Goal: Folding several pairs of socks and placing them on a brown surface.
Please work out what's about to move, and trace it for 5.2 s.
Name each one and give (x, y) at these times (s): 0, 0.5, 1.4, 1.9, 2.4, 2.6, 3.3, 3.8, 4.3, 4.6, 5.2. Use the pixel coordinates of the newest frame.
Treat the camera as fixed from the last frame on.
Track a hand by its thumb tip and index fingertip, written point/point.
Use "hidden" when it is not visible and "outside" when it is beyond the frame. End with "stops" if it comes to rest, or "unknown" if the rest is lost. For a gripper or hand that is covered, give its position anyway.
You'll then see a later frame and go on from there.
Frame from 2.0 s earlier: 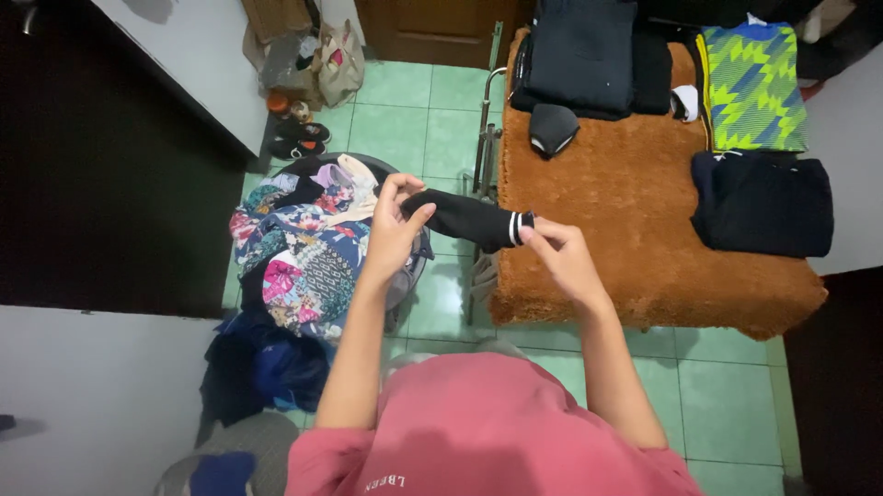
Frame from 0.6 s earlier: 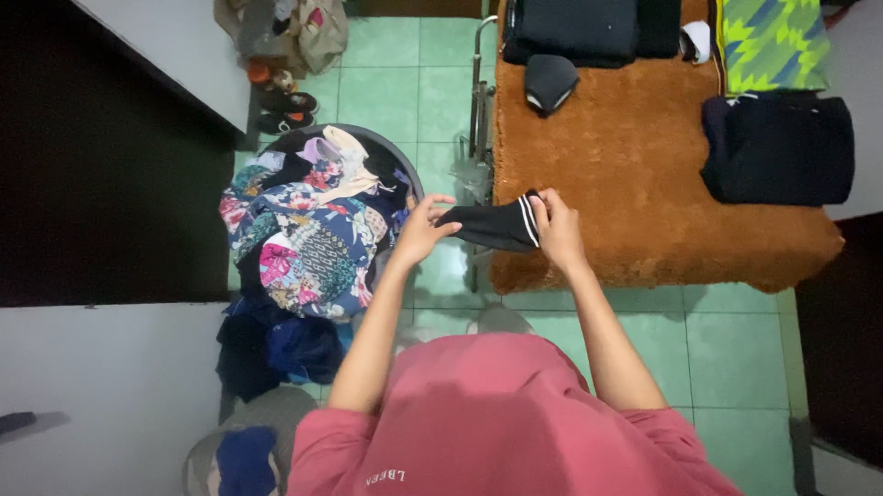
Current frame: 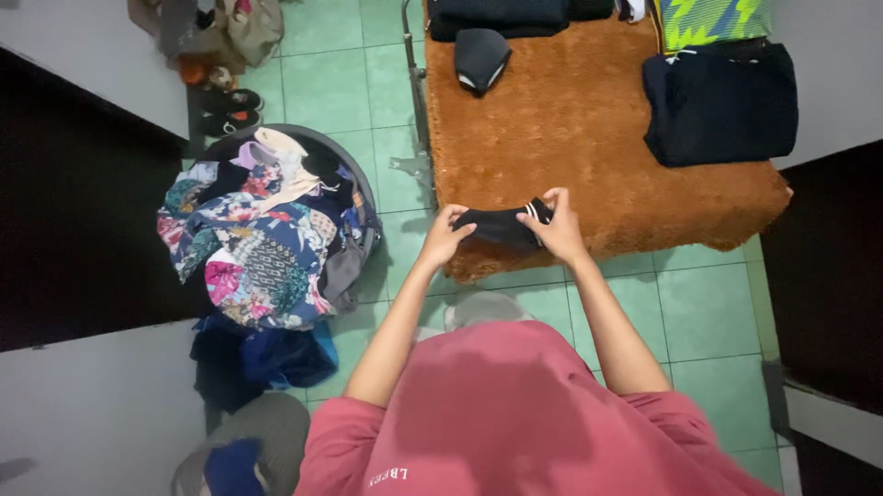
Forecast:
black sock with white stripes: (499, 226) (503, 227) (515, 223) (502, 218) (497, 205) stops
black sock with white stripes: hidden hidden hidden hidden hidden hidden hidden (302, 175) (113, 203) (63, 252) (30, 255)
left hand: (475, 226)/(470, 212) (476, 229)/(469, 217) (490, 241)/(480, 234) (475, 252)/(468, 237) (396, 249)/(392, 238) (343, 249)/(340, 244) (170, 290)/(162, 282) (128, 273)/(125, 269) (57, 258)/(30, 242) (53, 259)/(10, 240) outside
right hand: (525, 209)/(545, 197) (533, 211)/(534, 216) (522, 183)/(541, 178) (504, 178)/(516, 165) (489, 172)/(497, 158) (422, 172)/(427, 160) (337, 210)/(334, 191) (296, 163)/(298, 158) (129, 190)/(122, 187) (70, 226)/(60, 228) (14, 223)/(2, 217)

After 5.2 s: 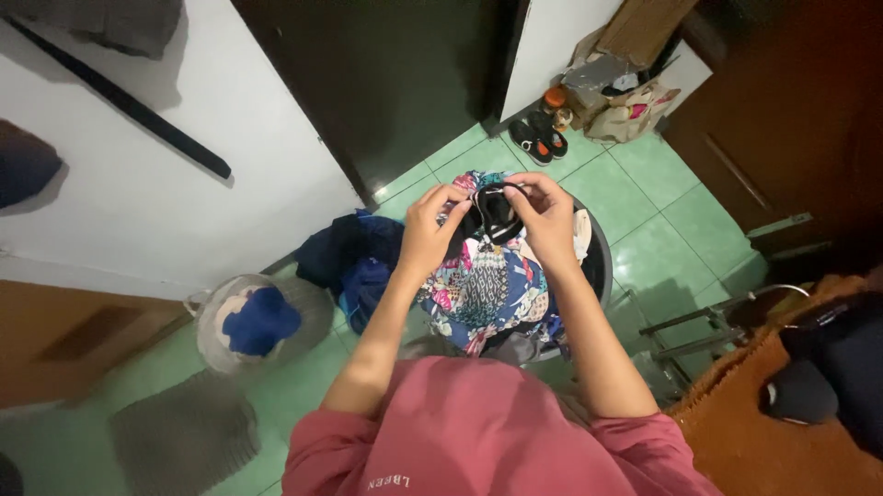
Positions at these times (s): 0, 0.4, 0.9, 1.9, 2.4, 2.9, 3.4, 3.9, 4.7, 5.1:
black sock with white stripes: (488, 220) (472, 221) (462, 239) (476, 245) (489, 229) (490, 224) (492, 222) (493, 224) (522, 218) (587, 273)
left hand: (467, 203)/(462, 201) (447, 193)/(450, 197) (450, 201)/(460, 191) (484, 243)/(486, 208) (456, 227)/(458, 192) (468, 215)/(464, 209) (481, 213)/(485, 216) (473, 211)/(486, 208) (492, 220)/(503, 205) (568, 266)/(571, 246)
right hand: (507, 193)/(507, 181) (516, 189)/(516, 185) (490, 235)/(497, 209) (521, 224)/(532, 205) (554, 202)/(561, 212) (527, 209)/(529, 208) (496, 225)/(516, 207) (519, 219)/(519, 213) (532, 241)/(544, 221) (612, 280)/(608, 273)

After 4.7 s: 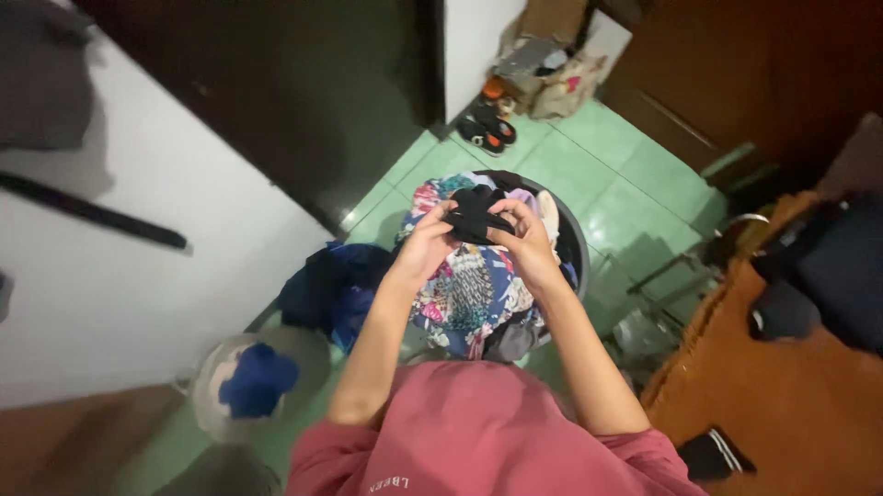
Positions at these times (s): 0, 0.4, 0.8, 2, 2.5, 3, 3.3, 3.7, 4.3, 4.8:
black sock with white stripes: (475, 215) (550, 249) (568, 264) (517, 268) (551, 292) (606, 344) (652, 420) outside outside outside
left hand: (448, 224)/(455, 207) (532, 248)/(528, 228) (547, 258)/(551, 237) (493, 257)/(493, 232) (537, 305)/(538, 282) (581, 305)/(598, 308) (635, 365)/(643, 367) (683, 461)/(693, 452) (678, 456)/(681, 453) (643, 456)/(642, 455)
right hand: (490, 233)/(494, 211) (574, 250)/(569, 244) (569, 281)/(582, 271) (535, 282)/(539, 264) (570, 297)/(581, 282) (640, 358)/(640, 335) (685, 446)/(688, 404) outside/(752, 494) outside outside

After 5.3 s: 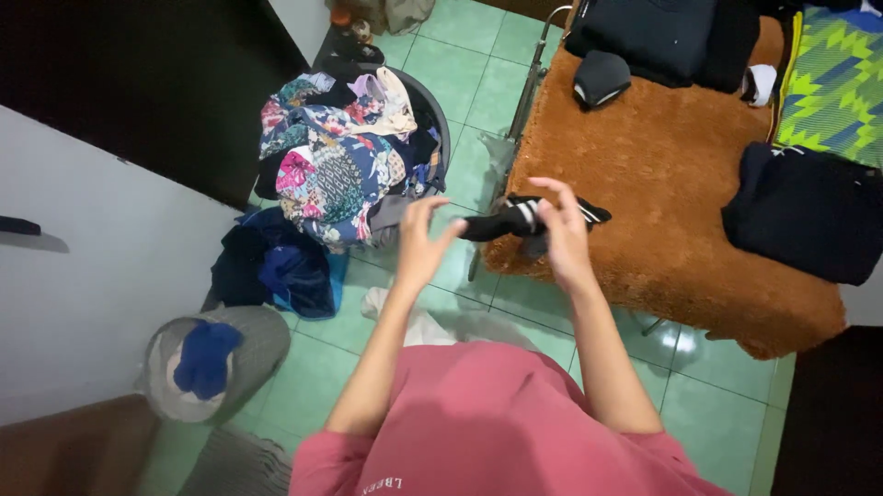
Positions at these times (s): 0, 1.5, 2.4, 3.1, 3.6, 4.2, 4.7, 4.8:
black sock with white stripes: (586, 218) (586, 218) (586, 218) (586, 218) (586, 218) (586, 218) (548, 229) (550, 227)
black sock with white stripes: (505, 222) (394, 293) (340, 346) (404, 344) (515, 304) (548, 270) (510, 253) (508, 248)
left hand: (461, 223)/(445, 201) (375, 262)/(386, 259) (334, 329)/(337, 320) (401, 325)/(385, 315) (494, 305)/(483, 296) (537, 265)/(522, 263) (501, 253)/(486, 255) (498, 248)/(484, 250)
right hand: (544, 202)/(538, 180) (457, 261)/(451, 256) (430, 310)/(438, 295) (431, 309)/(428, 319) (530, 279)/(522, 286) (559, 237)/(552, 243) (579, 206)/(580, 207) (577, 196)/(579, 196)

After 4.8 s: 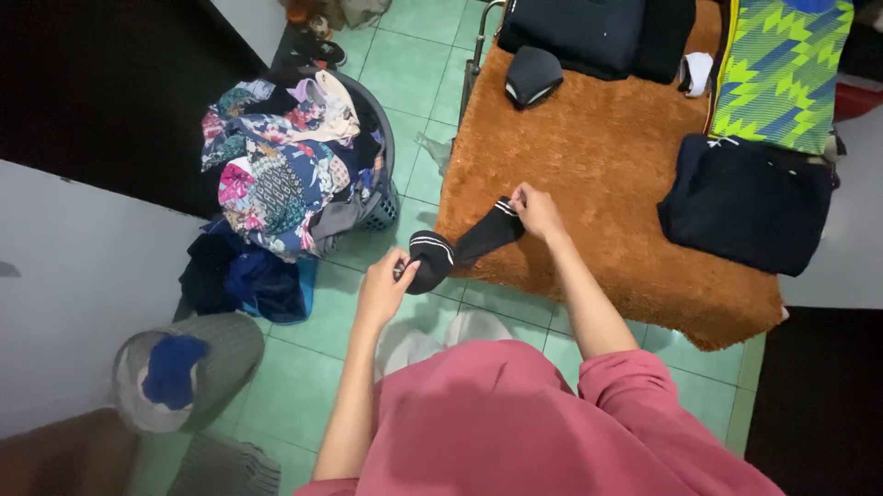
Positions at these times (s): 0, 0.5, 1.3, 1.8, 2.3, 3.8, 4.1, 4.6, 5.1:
black sock with white stripes: (490, 231) (486, 225) (487, 235) (495, 231) (489, 237) (485, 270) stops
black sock with white stripes: (428, 263) (427, 251) (438, 278) (424, 243) (440, 261) (474, 253) (481, 245) (474, 257) (463, 270)
left hand: (417, 264)/(404, 266) (416, 251)/(404, 252) (458, 262)/(435, 249) (448, 252)/(439, 240) (446, 248)/(436, 234) (467, 250)/(457, 246) (463, 252)/(456, 249) (463, 243)/(455, 239) (464, 245)/(461, 241)
right hand: (513, 199)/(515, 199) (506, 193)/(507, 185) (508, 212)/(515, 212) (529, 211)/(542, 216) (511, 243)/(524, 211) (497, 234)/(483, 239) (514, 230)/(509, 232) (477, 276)/(493, 227) (476, 273)/(478, 246)

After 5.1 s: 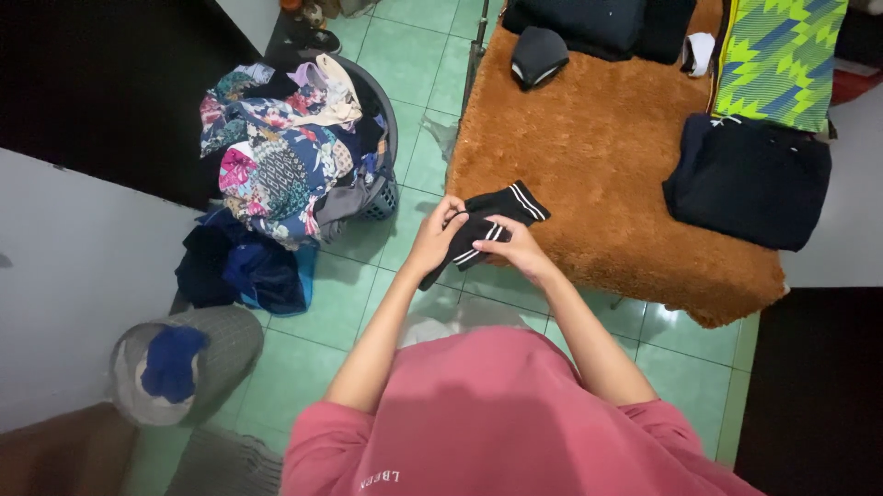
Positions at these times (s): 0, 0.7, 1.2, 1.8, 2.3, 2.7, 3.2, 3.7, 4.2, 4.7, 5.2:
black sock with white stripes: (464, 242) (462, 217) (481, 214) (491, 218) (485, 263) (482, 245) (478, 230) (474, 233) (482, 229) (478, 238) (488, 221)
left hand: (465, 216)/(461, 213) (457, 205)/(453, 200) (447, 185)/(454, 183) (456, 204)/(461, 178) (458, 241)/(456, 228) (458, 227)/(456, 217) (447, 228)/(449, 209) (457, 229)/(465, 216) (435, 225)/(443, 227) (425, 219)/(447, 219) (448, 216)/(444, 210)
right hand: (477, 244)/(477, 219) (492, 223)/(494, 212) (503, 186)/(499, 172) (531, 197)/(545, 189) (522, 241)/(512, 241) (496, 230)/(494, 226) (510, 212)/(499, 210) (497, 219)/(498, 219) (520, 210)/(510, 205) (519, 224)/(516, 222) (519, 199)/(525, 203)

